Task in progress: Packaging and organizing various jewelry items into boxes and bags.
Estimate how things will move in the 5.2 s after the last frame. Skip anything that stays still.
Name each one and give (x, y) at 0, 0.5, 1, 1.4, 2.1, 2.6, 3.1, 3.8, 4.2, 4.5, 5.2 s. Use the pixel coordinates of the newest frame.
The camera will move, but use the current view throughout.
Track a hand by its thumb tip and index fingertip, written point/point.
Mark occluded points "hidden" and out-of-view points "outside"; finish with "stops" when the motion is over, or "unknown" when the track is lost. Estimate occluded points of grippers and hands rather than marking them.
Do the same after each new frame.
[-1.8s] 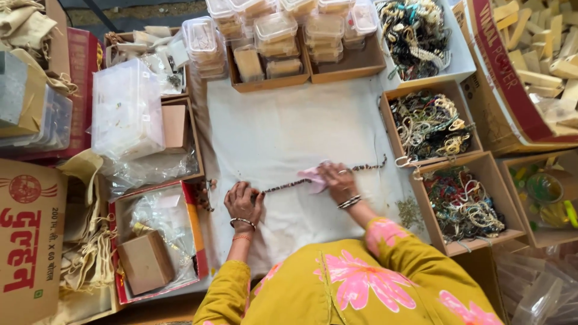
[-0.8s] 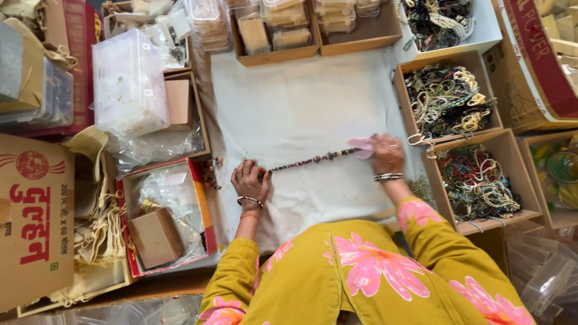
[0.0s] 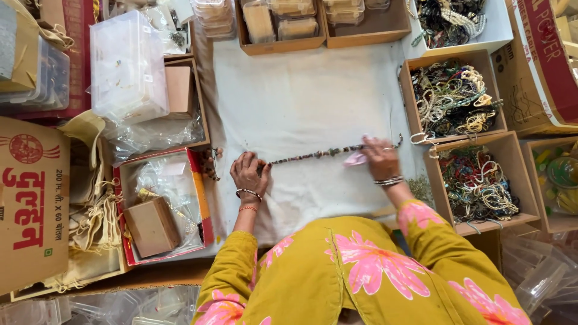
multicolored stone bead necklace: (321, 154) (330, 154) (322, 152) (336, 150) (330, 153) (329, 152) (331, 152) (327, 170) (325, 175) (323, 178) (323, 154)
small pink cloth: (359, 157) (290, 176) (376, 142) (322, 163) (411, 161) (428, 188) (428, 188) (428, 188) (428, 188) (428, 188) (415, 174)
left hand: (270, 165)/(263, 165) (270, 164)/(263, 164) (270, 164)/(263, 164) (268, 164)/(262, 164) (270, 165)/(264, 165) (266, 168)/(266, 161) (262, 174)/(264, 166) (325, 171)/(326, 160) (326, 179)/(330, 173) (308, 168)/(311, 163) (284, 169)/(284, 165)
right hand: (364, 150)/(362, 147) (298, 168)/(289, 155) (385, 140)/(383, 133) (315, 160)/(307, 150) (398, 164)/(394, 156) (396, 152)/(401, 148) (399, 142)/(401, 142) (335, 165)/(331, 163) (330, 177)/(320, 165) (325, 195)/(323, 187) (389, 159)/(396, 150)

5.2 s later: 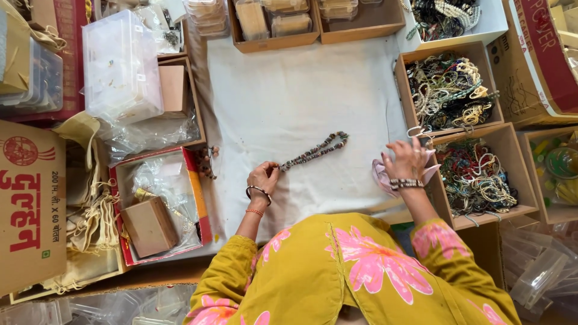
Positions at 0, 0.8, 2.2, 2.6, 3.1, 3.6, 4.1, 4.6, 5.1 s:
multicolored stone bead necklace: (315, 153) (317, 150) (315, 155) (311, 156) (319, 153) (316, 156) (321, 153) (315, 155) (327, 148)
small pink cloth: (400, 172) (311, 144) (343, 131) (312, 141) (310, 146) (348, 134) (299, 149) (365, 130) (372, 132)
left hand: (276, 168)/(276, 165) (283, 171)/(279, 170) (282, 171)/(280, 169) (281, 170)/(279, 169) (281, 170)/(279, 169) (280, 171)/(278, 169) (280, 171)/(278, 169) (279, 170)/(277, 167) (307, 135)/(305, 136)
right hand: (381, 156)/(388, 147) (305, 156)/(290, 148) (348, 134)/(342, 124) (326, 151)/(317, 143) (321, 157)/(310, 150) (365, 144)/(353, 137) (314, 167)/(293, 160) (379, 146)/(371, 134) (368, 150)/(369, 137)

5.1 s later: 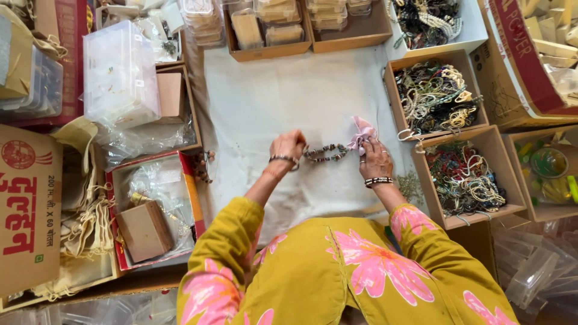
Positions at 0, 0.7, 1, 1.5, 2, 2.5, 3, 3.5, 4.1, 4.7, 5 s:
multicolored stone bead necklace: (323, 153) (307, 144) (304, 148) (300, 151) (313, 160) (306, 165) (313, 161) (307, 165) (321, 154) (315, 162) (316, 162)
small pink cloth: (363, 134) (365, 134) (346, 134) (299, 141) (361, 127) (310, 150) (337, 132) (321, 151) (299, 158) (357, 162) (359, 175)
left hand: (303, 141)/(302, 141) (290, 182)/(293, 180) (280, 180)/(280, 176) (278, 181)/(277, 178) (279, 180)/(278, 176) (278, 179)/(277, 176) (277, 179)/(277, 175) (277, 179)/(277, 175) (274, 178)/(273, 175) (278, 177)/(277, 174) (278, 178)/(278, 174)
right hand: (364, 155)/(364, 142) (365, 155)/(365, 142) (347, 147)/(340, 139) (310, 156)/(295, 148) (361, 135)/(359, 131) (320, 169)/(307, 157) (348, 144)/(344, 138) (340, 155)/(334, 150) (304, 181)/(289, 173) (383, 159)/(380, 159) (365, 167)/(362, 160)

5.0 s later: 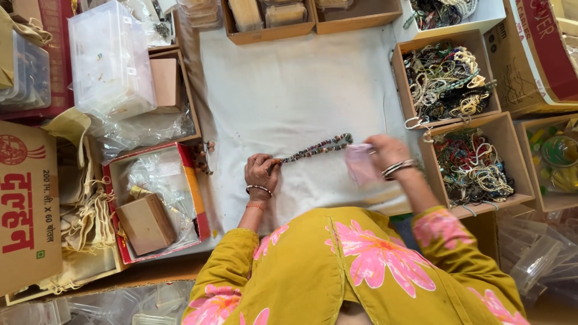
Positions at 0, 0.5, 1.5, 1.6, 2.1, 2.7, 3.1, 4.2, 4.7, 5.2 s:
small pink cloth: (361, 162) (365, 143) (352, 123) (331, 124) (336, 141) (298, 157) (359, 129) (291, 159) (345, 136) (362, 151)
right hand: (368, 154)/(365, 146) (372, 151)/(356, 142) (345, 132)/(342, 119) (329, 135)/(324, 120) (336, 142)/(331, 131) (312, 158)/(299, 149) (359, 130)/(356, 120) (306, 157)/(293, 147) (353, 138)/(353, 126) (373, 157)/(367, 145)

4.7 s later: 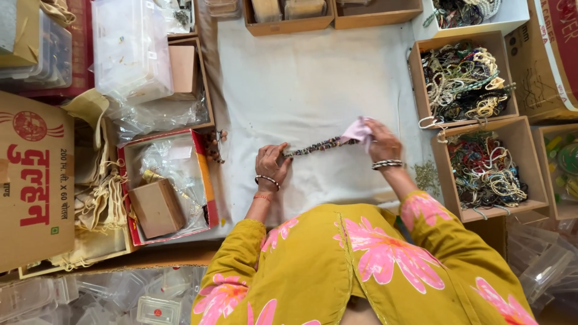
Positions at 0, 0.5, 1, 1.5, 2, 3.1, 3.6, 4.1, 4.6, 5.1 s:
multicolored stone bead necklace: (323, 145) (328, 145) (331, 143) (341, 143) (348, 143) (362, 144) (360, 142) (355, 139) (359, 141) (358, 145)
small pink cloth: (358, 133) (373, 149) (373, 146) (379, 139) stops
left hand: (290, 160)/(286, 147) (290, 160)/(288, 150) (293, 155)/(290, 153) (322, 150)/(323, 147) (342, 147)/(343, 139) (355, 140)/(355, 141) (355, 140)/(354, 136) stops
right hand: (365, 136)/(366, 123) (385, 155)/(379, 143) (384, 156)/(379, 143) (331, 154)/(328, 149) (350, 149)/(345, 145) (364, 138)/(360, 136) (364, 138)/(361, 134) (362, 139)/(359, 133) (362, 136)/(362, 131) (359, 136)/(359, 137)

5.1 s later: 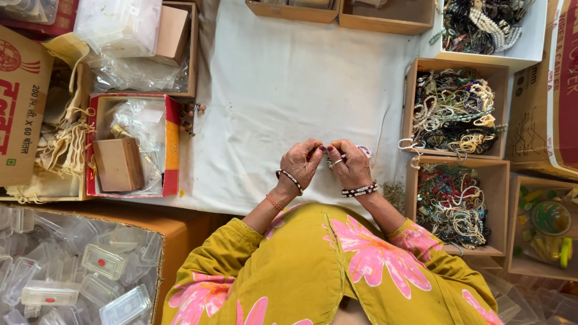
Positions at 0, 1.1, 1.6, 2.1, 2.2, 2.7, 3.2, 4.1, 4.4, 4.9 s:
left hand: (321, 148)/(320, 146) (322, 153)/(321, 150) (325, 155)/(323, 151) (323, 154)/(321, 151) (323, 154)/(321, 151) (322, 154)/(320, 150) (323, 155)/(320, 152) (323, 157)/(321, 156) (327, 168)/(319, 166) (297, 160)/(298, 149)
right hand: (330, 148)/(332, 148) (333, 150)/(330, 150) (332, 154)/(332, 152) (331, 157)/(331, 152) (331, 157)/(331, 152) (333, 150)/(329, 151) (331, 154)/(329, 154) (329, 158)/(331, 156) (344, 153)/(341, 151) (381, 117)/(378, 116)

